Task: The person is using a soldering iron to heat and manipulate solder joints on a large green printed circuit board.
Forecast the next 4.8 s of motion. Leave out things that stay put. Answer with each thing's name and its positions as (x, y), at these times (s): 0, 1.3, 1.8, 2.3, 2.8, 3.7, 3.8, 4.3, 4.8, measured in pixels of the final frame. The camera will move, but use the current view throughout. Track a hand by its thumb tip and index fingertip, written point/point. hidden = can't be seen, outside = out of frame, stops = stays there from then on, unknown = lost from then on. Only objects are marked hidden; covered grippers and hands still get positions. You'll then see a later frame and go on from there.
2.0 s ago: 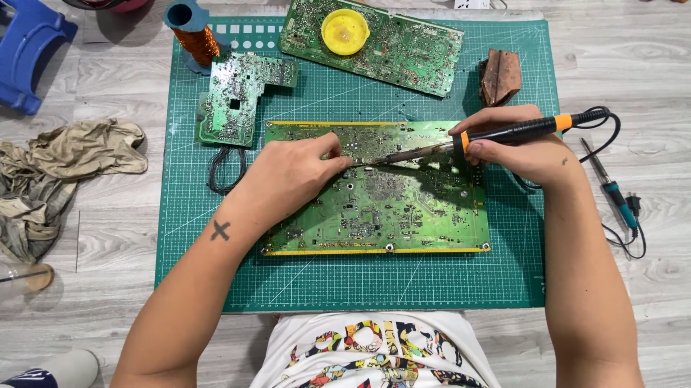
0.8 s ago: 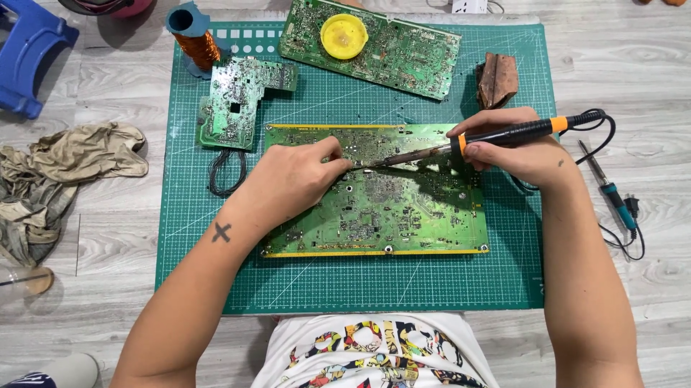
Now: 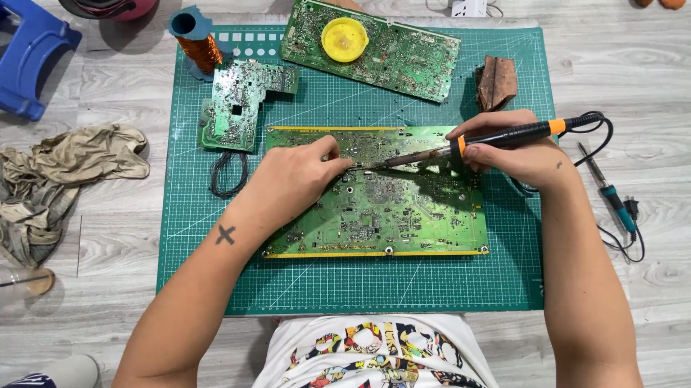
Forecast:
left hand: (330, 171)/(343, 161) (331, 171)/(348, 160) (332, 172)/(340, 166) (334, 169)/(340, 162) (339, 157)/(339, 151) (339, 169)/(336, 163) (339, 167)/(334, 163) (334, 158)/(333, 169) (336, 157)/(331, 169)

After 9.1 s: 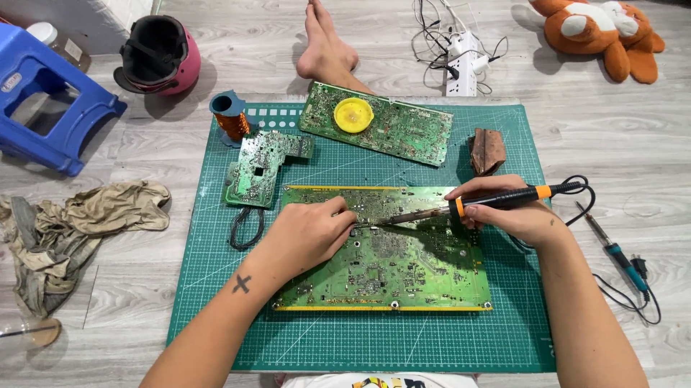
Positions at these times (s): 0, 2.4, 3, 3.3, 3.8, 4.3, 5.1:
left hand: (347, 221)/(340, 224) (389, 353)/(408, 357) (348, 221)/(343, 216) (349, 221)/(346, 214) (352, 216)/(355, 211) (344, 226)/(350, 220) (337, 221)/(338, 219)

